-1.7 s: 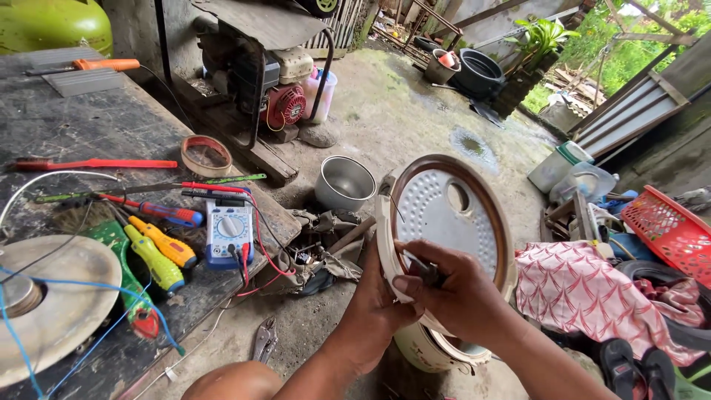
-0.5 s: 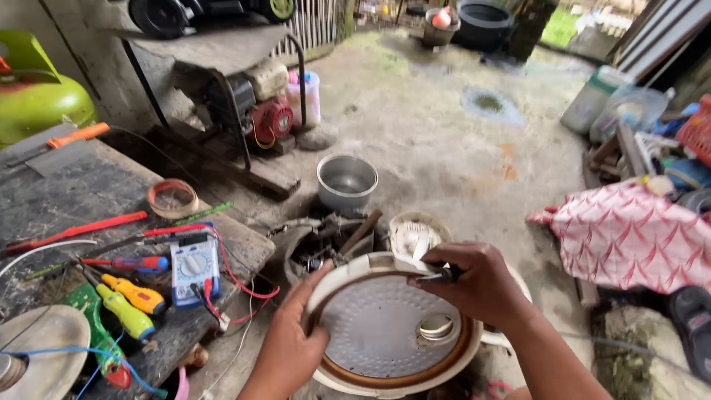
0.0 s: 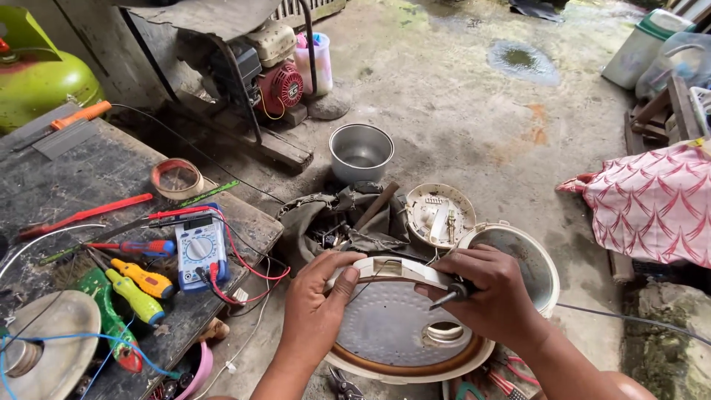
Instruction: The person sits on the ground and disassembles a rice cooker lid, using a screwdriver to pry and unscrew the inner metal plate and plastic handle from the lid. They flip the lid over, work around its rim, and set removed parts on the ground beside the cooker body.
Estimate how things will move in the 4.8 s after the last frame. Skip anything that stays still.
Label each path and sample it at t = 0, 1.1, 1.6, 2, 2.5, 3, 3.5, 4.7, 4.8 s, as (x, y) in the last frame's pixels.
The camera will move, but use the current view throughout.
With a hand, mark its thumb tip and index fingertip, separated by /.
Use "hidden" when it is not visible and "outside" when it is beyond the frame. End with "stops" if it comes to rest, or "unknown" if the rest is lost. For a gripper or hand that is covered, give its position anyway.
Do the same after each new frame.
white rice cooker lid with metal inner plate: (400, 318) (400, 322) (367, 313) (367, 307) (367, 306) (365, 308) (365, 309) (359, 304) (358, 305)
small black-handled screwdriver: (451, 294) (439, 313) (413, 332) (421, 304) (413, 291) (413, 288) (410, 288) (405, 296) (401, 298)
left hand: (359, 268)/(360, 257) (386, 282)/(385, 274) (399, 304)/(385, 268) (394, 316)/(365, 277) (394, 316)/(364, 277) (394, 317)/(362, 279) (394, 317)/(363, 278) (401, 303)/(382, 298) (396, 304)/(383, 303)
right hand: (420, 295)/(436, 272) (434, 322)/(440, 312) (404, 327)/(413, 328) (420, 303)/(420, 300) (418, 299)/(418, 290) (421, 302)/(417, 288) (421, 301)/(414, 287) (413, 311)/(410, 297) (410, 314)/(405, 298)

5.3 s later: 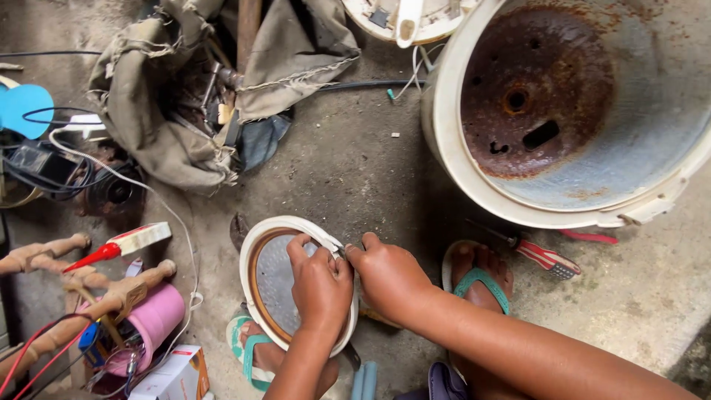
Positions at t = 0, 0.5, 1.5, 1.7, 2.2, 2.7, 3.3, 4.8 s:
white rice cooker lid with metal inner plate: (298, 286) (296, 308) (294, 306) (291, 304) (303, 297) (297, 289) (305, 288) (313, 253)
small black-handled screwdriver: (345, 251) (334, 282) (346, 262) (344, 261) (350, 260) (369, 251) (352, 250) (369, 217)
left hand: (338, 262)/(332, 268) (331, 296)/(325, 303) (351, 284)/(344, 281) (355, 287)/(344, 282) (369, 290)/(359, 279) (324, 274)/(303, 264) (301, 278)/(232, 273) (326, 247)/(277, 210)
right hand: (366, 270)/(354, 251) (354, 294)/(350, 289) (361, 271)/(355, 265) (360, 273)/(358, 267) (360, 273)/(360, 264) (377, 266)/(376, 256) (363, 260)/(355, 247) (380, 232)/(374, 216)

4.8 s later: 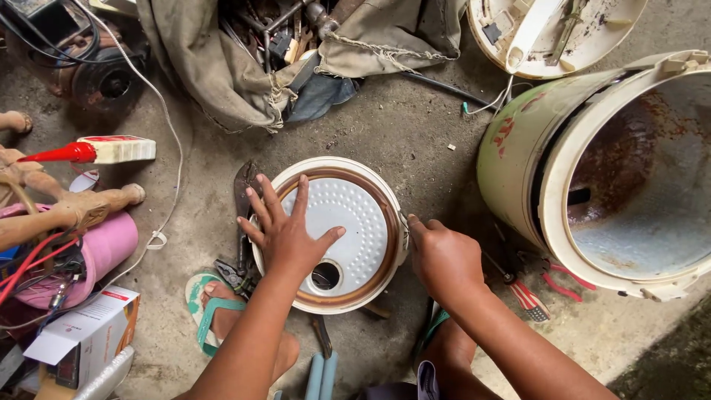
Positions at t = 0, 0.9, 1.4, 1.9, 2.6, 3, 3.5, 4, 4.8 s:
small black-handled screwdriver: (407, 220) (407, 218) hidden hidden (404, 205) (410, 204) (408, 209) (407, 215) (411, 232)
left hand: (344, 233)/(304, 175) (343, 232)/(305, 173) (344, 229)/(305, 168) (342, 227)/(303, 164) (341, 227)/(304, 163) (341, 228)/(304, 163) (339, 229)/(305, 162) (339, 228)/(308, 162) (338, 190)/(307, 147)
right hand: (414, 238)/(411, 220) (415, 228)/(411, 217) (417, 226)/(416, 221) (411, 221)/(411, 216) (416, 209)/(414, 206) (409, 214)/(404, 204) (406, 221)/(407, 218) (408, 223)/(407, 214) (420, 249)/(422, 245)

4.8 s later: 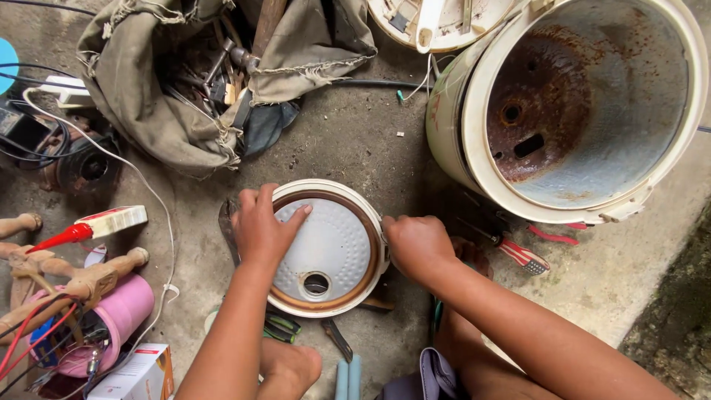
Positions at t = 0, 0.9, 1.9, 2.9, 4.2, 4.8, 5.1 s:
white rice cooker lid with metal inner plate: (315, 248) (337, 209) (308, 193) (355, 283) (358, 274) (381, 234) (384, 230)
small black-handled screwdriver: (384, 227) (410, 245) (437, 246) (449, 245) (408, 241) (450, 282) (456, 280)
left hand: (308, 211)/(269, 183) (308, 277)/(312, 238) (283, 253)/(263, 206) (279, 256)/(280, 229) (295, 256)/(292, 240) (404, 317)/(404, 279) (376, 256)/(366, 216)
right hand: (397, 239)/(398, 235) (415, 248)/(415, 239) (428, 257)/(427, 225) (425, 248)/(421, 229) (389, 262)/(399, 240) (437, 249)/(419, 227) (446, 243)/(430, 221)

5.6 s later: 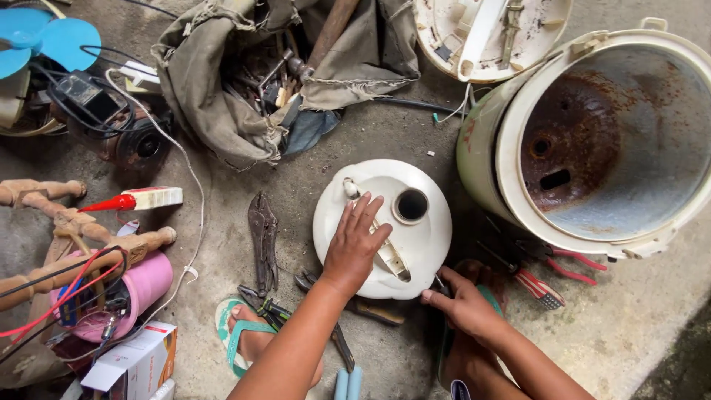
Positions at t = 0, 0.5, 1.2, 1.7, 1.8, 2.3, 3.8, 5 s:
white rice cooker lid with metal inner plate: (382, 230) (376, 223) (371, 225) (371, 230) (370, 226) (371, 227) (397, 190) hidden
small black-handled screwdriver: (442, 286) (447, 280) (444, 252) (405, 197) (407, 194) (408, 197) (467, 190) hidden
left hand: (371, 239)/(385, 231) (350, 199)/(363, 205) (365, 196)/(377, 212) (377, 193)/(384, 214) (377, 194)/(384, 214) (378, 193)/(385, 214) (344, 163)/(359, 180) unknown
right hand: (426, 289)/(425, 268) (439, 292)/(438, 286) (433, 258)/(438, 250) (392, 201)/(410, 204) (392, 200)/(410, 202) (394, 200)/(411, 202) (435, 206)/(452, 146) unknown

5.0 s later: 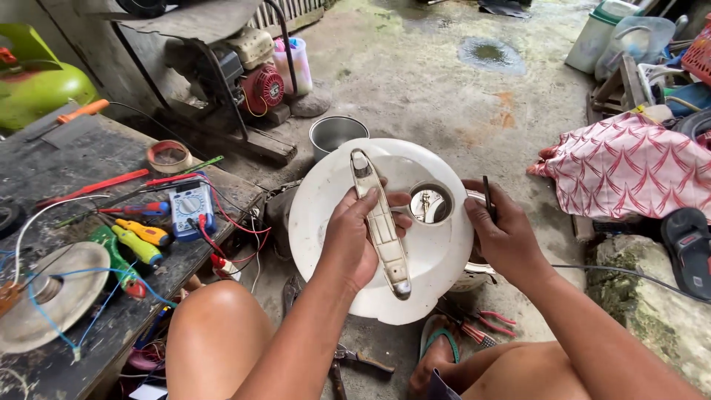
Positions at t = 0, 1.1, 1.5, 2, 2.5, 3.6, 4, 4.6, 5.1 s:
white rice cooker lid with metal inner plate: (380, 230) (359, 220) (388, 209) (382, 239) (379, 251) (382, 263) (380, 268) stops
small black-handled screwdriver: (489, 201) (461, 213) (464, 217) (433, 255) (425, 270) (424, 280) (414, 265) stops
left hand: (372, 190)/(384, 183) (337, 182)/(346, 173) (376, 179)/(382, 188) (378, 228)/(381, 237) (370, 250)/(376, 254) (389, 263)/(390, 261) stops
right hand: (469, 204)/(460, 189) (450, 211)/(446, 206) (441, 216)/(448, 203) (418, 251)/(427, 243) (418, 264)/(421, 267) (418, 278)/(425, 270) (416, 271)/(415, 267) (420, 271)/(422, 273) (414, 269)/(421, 269)

